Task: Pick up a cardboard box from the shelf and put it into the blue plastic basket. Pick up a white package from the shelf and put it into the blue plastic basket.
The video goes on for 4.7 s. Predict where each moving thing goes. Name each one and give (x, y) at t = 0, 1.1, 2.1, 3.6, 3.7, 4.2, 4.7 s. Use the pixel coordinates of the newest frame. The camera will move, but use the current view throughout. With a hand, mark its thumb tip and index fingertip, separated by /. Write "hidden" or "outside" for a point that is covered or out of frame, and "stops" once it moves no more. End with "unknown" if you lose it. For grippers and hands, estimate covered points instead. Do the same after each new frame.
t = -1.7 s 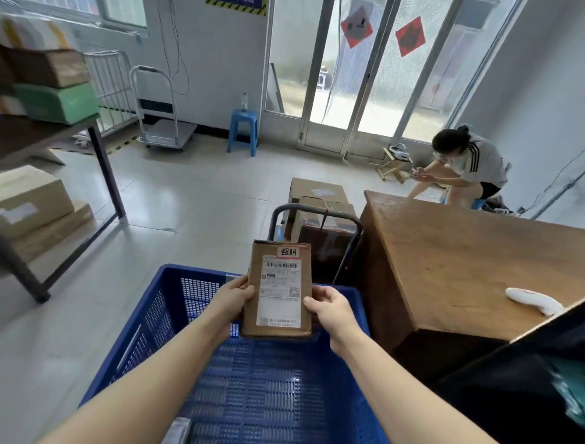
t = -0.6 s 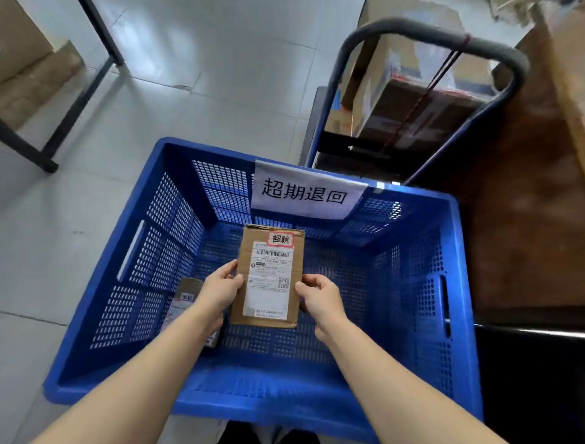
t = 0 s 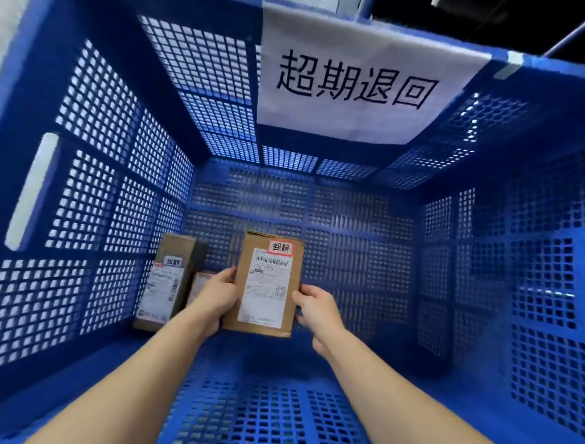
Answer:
small brown cardboard box: (265, 284) (254, 303) (274, 326) hidden hidden hidden hidden
left hand: (241, 297)/(257, 278) (238, 317)/(243, 305) (292, 278)/(294, 268) unknown
right hand: (292, 295)/(285, 290) (268, 316)/(263, 308) (344, 281)/(338, 274) unknown

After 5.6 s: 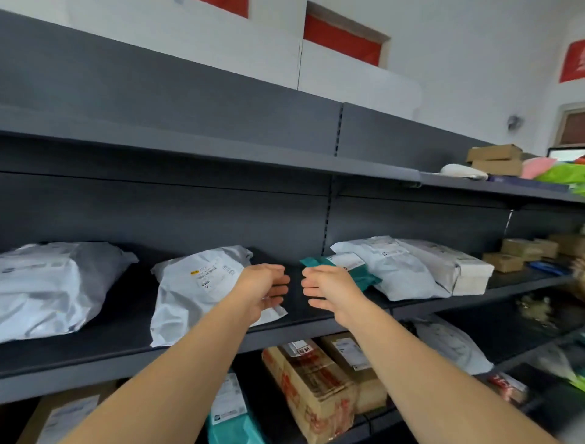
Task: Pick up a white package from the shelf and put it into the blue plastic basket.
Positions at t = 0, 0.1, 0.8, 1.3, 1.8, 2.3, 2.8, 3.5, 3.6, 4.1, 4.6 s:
small teal mailer bag: (346, 270) (346, 270) (346, 270) (344, 272) (342, 276) (340, 254) (336, 279) (323, 279) stops
left hand: (281, 273)/(286, 269) (293, 267)/(299, 264) (325, 259)/(329, 259) (329, 264)/(330, 261) (326, 272)/(329, 262) (324, 261)/(330, 249) (316, 261)/(312, 263) (378, 260)/(371, 261) (382, 265)/(385, 264) (383, 257)/(381, 248) (379, 261)/(359, 253)
right hand: (304, 272)/(302, 273) (314, 267)/(311, 269) (347, 256)/(343, 254) (359, 259)/(358, 255) (360, 268)/(356, 263) (358, 254)/(361, 250) (352, 266)/(347, 259) (399, 255)/(398, 256) (400, 256)/(398, 260) (405, 252)/(401, 250) (401, 259)/(395, 256)

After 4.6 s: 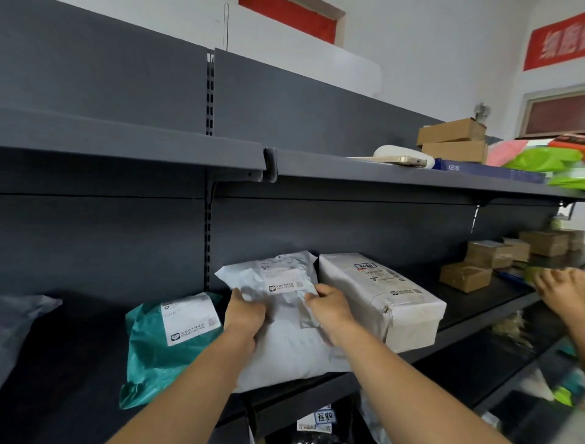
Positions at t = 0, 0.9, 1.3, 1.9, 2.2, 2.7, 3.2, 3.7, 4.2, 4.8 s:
long white box package: (384, 299) (381, 300) (381, 276) (389, 267) (387, 277) (395, 328) (369, 387) outside hidden hidden
left hand: (267, 305)/(244, 289) (364, 271)/(363, 285) (372, 265)/(360, 270) (376, 258)/(361, 254) (373, 263)/(344, 257) (366, 311)/(347, 300) (338, 377)/(269, 347) outside unknown
right hand: (307, 296)/(298, 293) (387, 280)/(388, 284) (391, 264)/(390, 260) (401, 256)/(404, 247) (404, 264)/(405, 255) (417, 307)/(417, 297) (403, 364)/(391, 337) outside unknown

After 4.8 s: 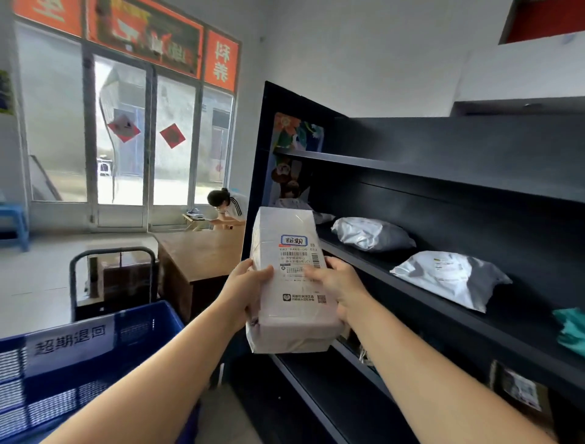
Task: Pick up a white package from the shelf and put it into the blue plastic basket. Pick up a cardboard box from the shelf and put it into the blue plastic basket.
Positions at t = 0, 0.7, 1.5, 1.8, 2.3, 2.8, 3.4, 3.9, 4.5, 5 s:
long white box package: (290, 279) (168, 264) (136, 256) (119, 259) (88, 271) (93, 321) (93, 412) outside (91, 413) (91, 413)
left hand: (274, 270)/(268, 261) (151, 258)/(144, 251) (117, 262)/(115, 255) (101, 268)/(103, 262) (74, 287)/(70, 283) (79, 348)/(84, 339) (79, 441)/(85, 434) outside (80, 427)/(78, 431) (105, 342)/(108, 341)
right hand: (301, 269)/(306, 260) (196, 252)/(195, 254) (154, 253)/(153, 251) (137, 258)/(135, 257) (106, 277)/(107, 275) (110, 331)/(111, 328) (111, 424)/(110, 420) outside (107, 409)/(109, 412) (121, 337)/(120, 334)

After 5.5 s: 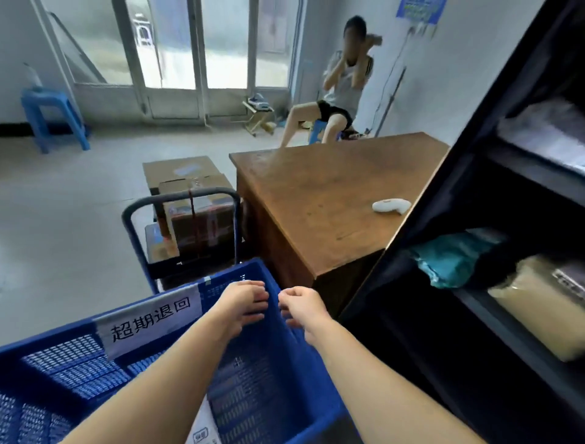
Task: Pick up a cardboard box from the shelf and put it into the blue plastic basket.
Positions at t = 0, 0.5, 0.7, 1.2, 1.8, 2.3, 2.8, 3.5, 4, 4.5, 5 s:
long teal mailer bag: (452, 257) (452, 257) (452, 257) (452, 257) (455, 262) (448, 274) (453, 262) (453, 246) (461, 245) stops
wide brown cardboard box marked 01: (547, 304) (547, 304) (547, 304) (547, 304) (547, 304) (547, 304) (547, 304) (547, 304) (560, 304) (566, 305) (573, 293)
left hand: (261, 289)/(267, 283) (409, 256)/(415, 250) (461, 249)/(470, 240) (501, 247)/(506, 244) (473, 233)/(478, 230) (462, 240)/(463, 242) (448, 252)/(459, 247) (492, 244)/(474, 230) (541, 267)/(528, 268) (537, 279)/(533, 275) (532, 278)/(528, 273)
right hand: (280, 297)/(276, 300) (444, 268)/(439, 269) (500, 262)/(494, 261) (541, 258)/(532, 259) (496, 245)/(488, 240) (481, 253)/(478, 252) (473, 259)/(469, 254) (491, 242)/(491, 238) outside outside outside

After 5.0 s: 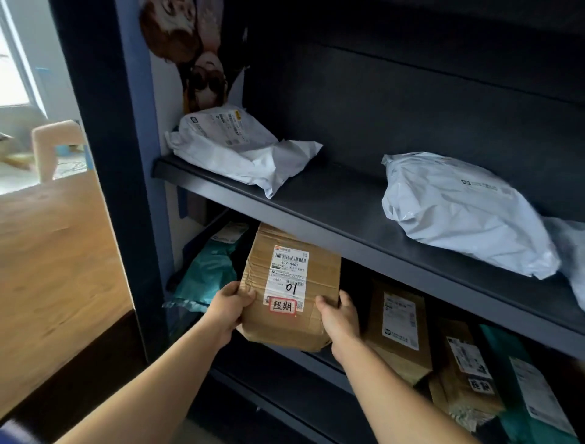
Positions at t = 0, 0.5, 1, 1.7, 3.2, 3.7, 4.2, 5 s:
wide brown cardboard box marked 01: (291, 288) (234, 319) (142, 384) outside outside outside outside outside
left hand: (255, 293)/(255, 286) (192, 349)/(192, 336) outside/(84, 429) outside outside outside outside outside
right hand: (316, 295)/(337, 288) (269, 325)/(281, 306) (191, 377)/(212, 346) outside outside outside outside outside

